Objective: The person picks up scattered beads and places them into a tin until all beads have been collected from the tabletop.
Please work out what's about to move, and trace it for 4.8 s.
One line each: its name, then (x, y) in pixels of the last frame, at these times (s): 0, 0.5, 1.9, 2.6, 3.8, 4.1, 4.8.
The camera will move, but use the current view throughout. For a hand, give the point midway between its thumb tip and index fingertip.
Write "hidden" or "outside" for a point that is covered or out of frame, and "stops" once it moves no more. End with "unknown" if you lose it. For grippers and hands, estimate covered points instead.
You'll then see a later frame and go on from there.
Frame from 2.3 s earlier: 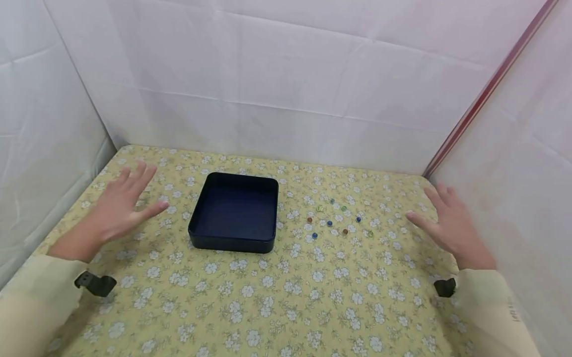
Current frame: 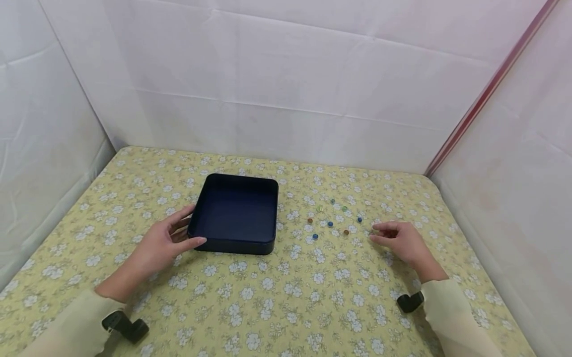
yellow-green glass bead: (372, 233) (372, 233) (371, 233) (365, 229) (349, 221) (343, 218) (328, 213)
right hand: (361, 231) (361, 232) (360, 232) (355, 228) (339, 221) (333, 219) (318, 214)

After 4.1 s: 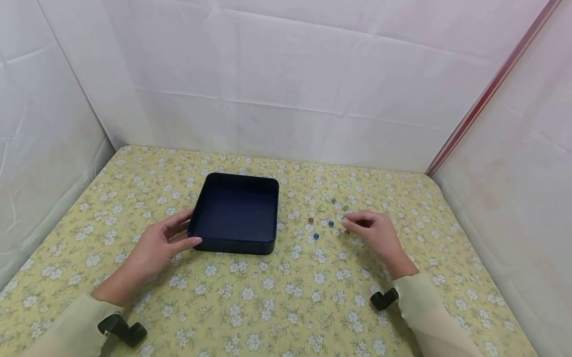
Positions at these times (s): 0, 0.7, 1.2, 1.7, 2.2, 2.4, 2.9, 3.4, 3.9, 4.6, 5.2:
yellow-green glass bead: (344, 218) (329, 213) (315, 210) (304, 207) (293, 203) (288, 202) (274, 196) (259, 193) (245, 193) (232, 195) (226, 197)
right hand: (334, 219) (319, 214) (306, 212) (296, 208) (284, 205) (279, 205) (267, 199) (253, 197) (239, 197) (225, 199) (221, 201)

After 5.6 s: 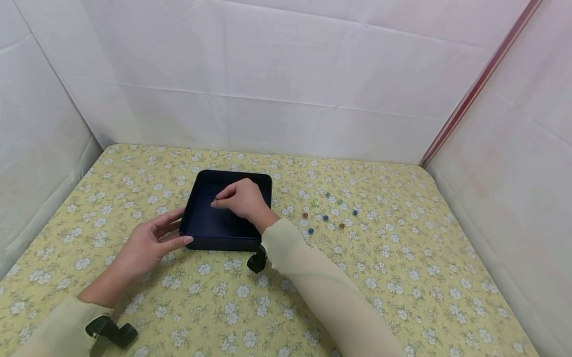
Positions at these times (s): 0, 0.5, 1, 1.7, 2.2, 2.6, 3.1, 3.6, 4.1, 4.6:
yellow-green glass bead: (214, 200) (214, 202) (215, 205) (217, 207) (247, 231) stops
right hand: (212, 202) (213, 205) (214, 206) (215, 206) (216, 203) (223, 197) (241, 189) (277, 188) (302, 191) (321, 194)

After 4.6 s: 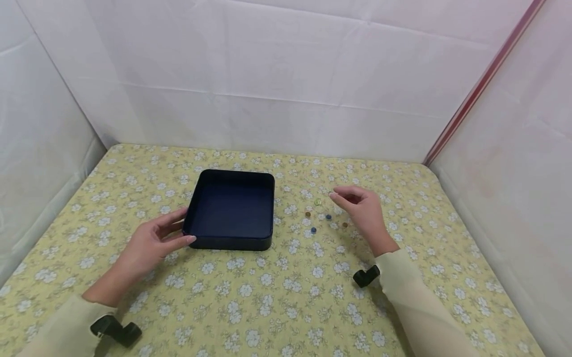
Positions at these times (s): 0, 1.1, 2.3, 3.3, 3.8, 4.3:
dark blue glass bead: hidden hidden (358, 211) (350, 208) (340, 205) (328, 202)
right hand: (324, 193) (345, 204) (348, 211) (340, 208) (330, 206) (319, 204)

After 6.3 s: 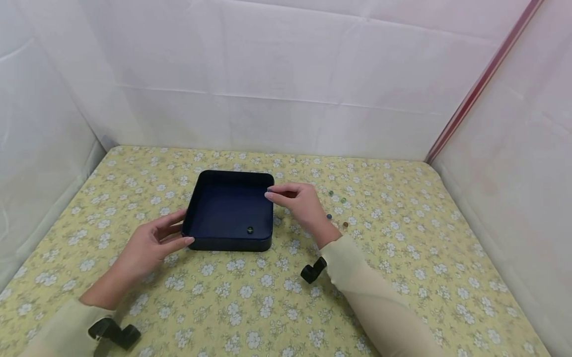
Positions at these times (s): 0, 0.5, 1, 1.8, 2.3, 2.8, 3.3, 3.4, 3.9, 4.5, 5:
dark blue glass bead: (268, 190) (256, 187) (245, 185) (225, 186) (221, 188) (217, 194) (220, 200) (220, 201) (221, 203) (256, 232) (256, 232)
right hand: (264, 193) (253, 189) (242, 187) (222, 189) (217, 191) (215, 198) (218, 203) (219, 203) (219, 203) (220, 196) (236, 191)

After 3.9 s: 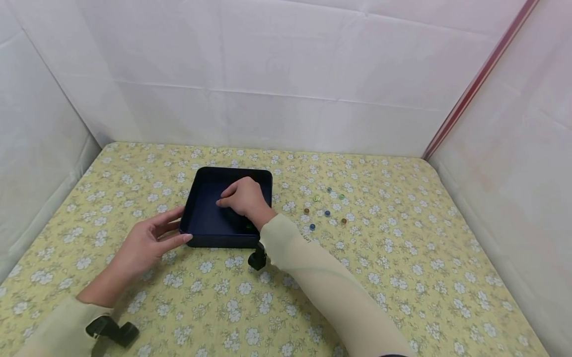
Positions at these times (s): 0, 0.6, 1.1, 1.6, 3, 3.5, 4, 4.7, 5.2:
dark blue glass bead: (220, 200) (256, 230) stops
right hand: (217, 200) (218, 194) (234, 188) (264, 185) (335, 203) (335, 212) (334, 218) stops

